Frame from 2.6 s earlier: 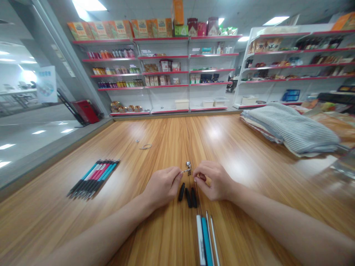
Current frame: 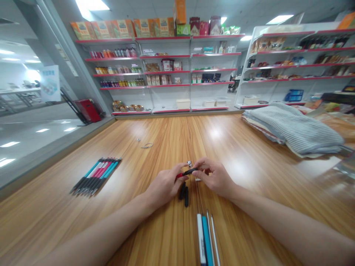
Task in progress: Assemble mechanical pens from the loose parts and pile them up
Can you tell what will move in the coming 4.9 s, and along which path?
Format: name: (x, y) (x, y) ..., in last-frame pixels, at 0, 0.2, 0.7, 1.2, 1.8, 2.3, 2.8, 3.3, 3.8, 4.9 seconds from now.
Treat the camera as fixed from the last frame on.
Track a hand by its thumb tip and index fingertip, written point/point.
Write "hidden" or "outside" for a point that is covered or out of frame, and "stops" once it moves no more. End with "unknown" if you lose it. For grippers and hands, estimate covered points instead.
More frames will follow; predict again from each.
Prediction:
red pen barrel: (179, 177) (180, 177) (181, 175) hidden hidden hidden hidden (178, 173) hidden (170, 168)
left hand: (186, 177)/(188, 167) (186, 178)/(186, 173) (186, 178)/(187, 178) (184, 175)/(184, 175) (185, 176)/(184, 176) (181, 170)/(181, 172) (182, 171)/(182, 170) (184, 173)/(183, 172) (184, 174)/(183, 175) (180, 173)/(186, 171)
right hand: (194, 173)/(195, 169) (194, 175)/(195, 172) (193, 176)/(195, 173) (200, 177)/(199, 177) (199, 181)/(199, 180) (201, 170)/(190, 161) (203, 169)/(196, 167) (196, 177)/(198, 177) (194, 177)/(196, 177) (199, 177)/(194, 179)

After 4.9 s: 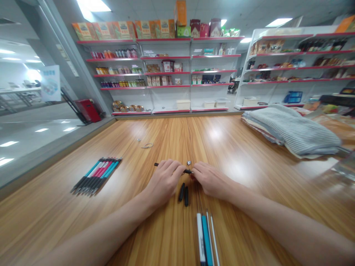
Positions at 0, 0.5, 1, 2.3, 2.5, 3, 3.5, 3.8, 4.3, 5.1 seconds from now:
red pen barrel: (170, 168) (168, 167) hidden hidden hidden hidden hidden hidden hidden (181, 172)
right hand: (199, 177)/(194, 179) (198, 170)/(194, 170) (197, 173)/(194, 173) (195, 174)/(195, 175) (195, 175)/(195, 177) (196, 174)/(197, 177) (196, 173)/(199, 179) stops

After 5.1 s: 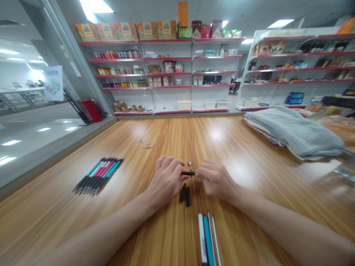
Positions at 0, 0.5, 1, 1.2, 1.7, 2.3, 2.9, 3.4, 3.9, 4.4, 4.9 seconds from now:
red pen barrel: (183, 173) hidden hidden hidden hidden (183, 172) (176, 164) (174, 169) (180, 160) (177, 160) (199, 159)
black pen grip: (190, 174) (189, 172) (191, 173) (191, 174) (192, 174) (192, 172) (188, 173) (180, 174) hidden hidden hidden
left hand: (187, 175)/(186, 174) (185, 175)/(188, 173) (185, 176)/(185, 177) (186, 177)/(185, 180) (187, 178)/(190, 176) (187, 175)/(186, 174) (172, 158)/(166, 153) (174, 170)/(164, 164) (179, 165)/(177, 161) (176, 165)/(179, 160) (181, 169)/(184, 155)
right hand: (200, 174)/(201, 180) (196, 174)/(201, 178) (196, 176)/(201, 180) (198, 175)/(203, 181) (199, 174)/(204, 181) (201, 171)/(207, 180) (196, 179)/(204, 185) (197, 176)/(204, 182) (198, 177)/(202, 182) (199, 175)/(198, 153) (206, 159)/(204, 160)

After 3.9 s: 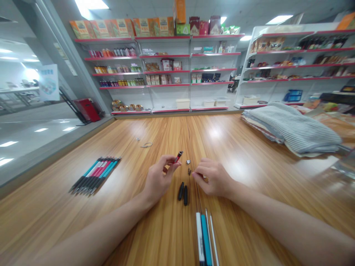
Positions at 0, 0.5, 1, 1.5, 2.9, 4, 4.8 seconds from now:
red pen barrel: (177, 159) (175, 158) (197, 157) (194, 160) (86, 167) (90, 166) (88, 168)
black pen grip: hidden hidden hidden (210, 157) (73, 182) stops
left hand: (177, 164)/(175, 160) (174, 164)/(177, 159) (179, 168)/(181, 153) (180, 167)/(182, 163) (89, 169)/(79, 174) (87, 170)/(89, 171) (121, 158)/(124, 153)
right hand: (195, 175)/(200, 180) (197, 174)/(195, 151) (203, 157)/(202, 158) (208, 153)/(205, 158) (201, 162)/(197, 164) stops

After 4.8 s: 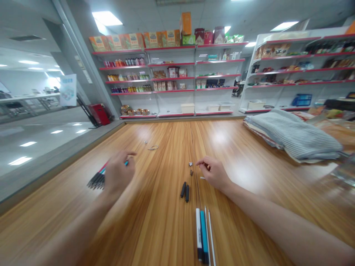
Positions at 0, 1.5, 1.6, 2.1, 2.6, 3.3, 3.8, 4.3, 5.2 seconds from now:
white pen barrel with black clip: (199, 233) (199, 233) (199, 233) (195, 235) (185, 225) (189, 175) (186, 172) (189, 175) (170, 158)
left hand: (132, 158)/(135, 155) (183, 187)/(187, 180) (183, 187)/(187, 180) (184, 186)/(188, 178) (182, 181)/(185, 177) (175, 181)/(181, 174) (176, 174)/(177, 169) (184, 183)/(184, 181) (174, 167)/(173, 167)
right hand: (202, 165)/(197, 166) (201, 208)/(195, 204) (202, 214)/(194, 209) (199, 217)/(193, 212) (199, 217)/(195, 211) (198, 171)/(199, 178) (197, 174)/(198, 179) (196, 175)/(195, 176) (200, 172)/(196, 171)

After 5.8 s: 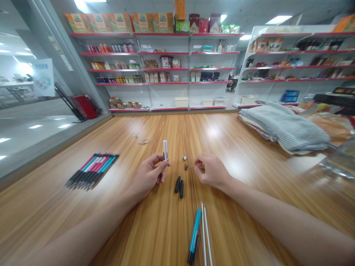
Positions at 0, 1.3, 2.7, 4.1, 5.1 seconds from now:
white pen barrel with black clip: (165, 153) (176, 163) (178, 167) (176, 162) (167, 156)
white ink refill: (208, 235) (208, 235) (208, 235) (208, 235) (198, 198)
left hand: (168, 162)/(168, 163) (170, 168)/(172, 167) (168, 170)/(171, 169) (169, 167)/(170, 166) (168, 165)/(167, 164)
right hand: (198, 167)/(197, 167) (193, 172)/(194, 174) (192, 165)/(192, 168) (196, 156)/(194, 158) (200, 179)/(211, 180)

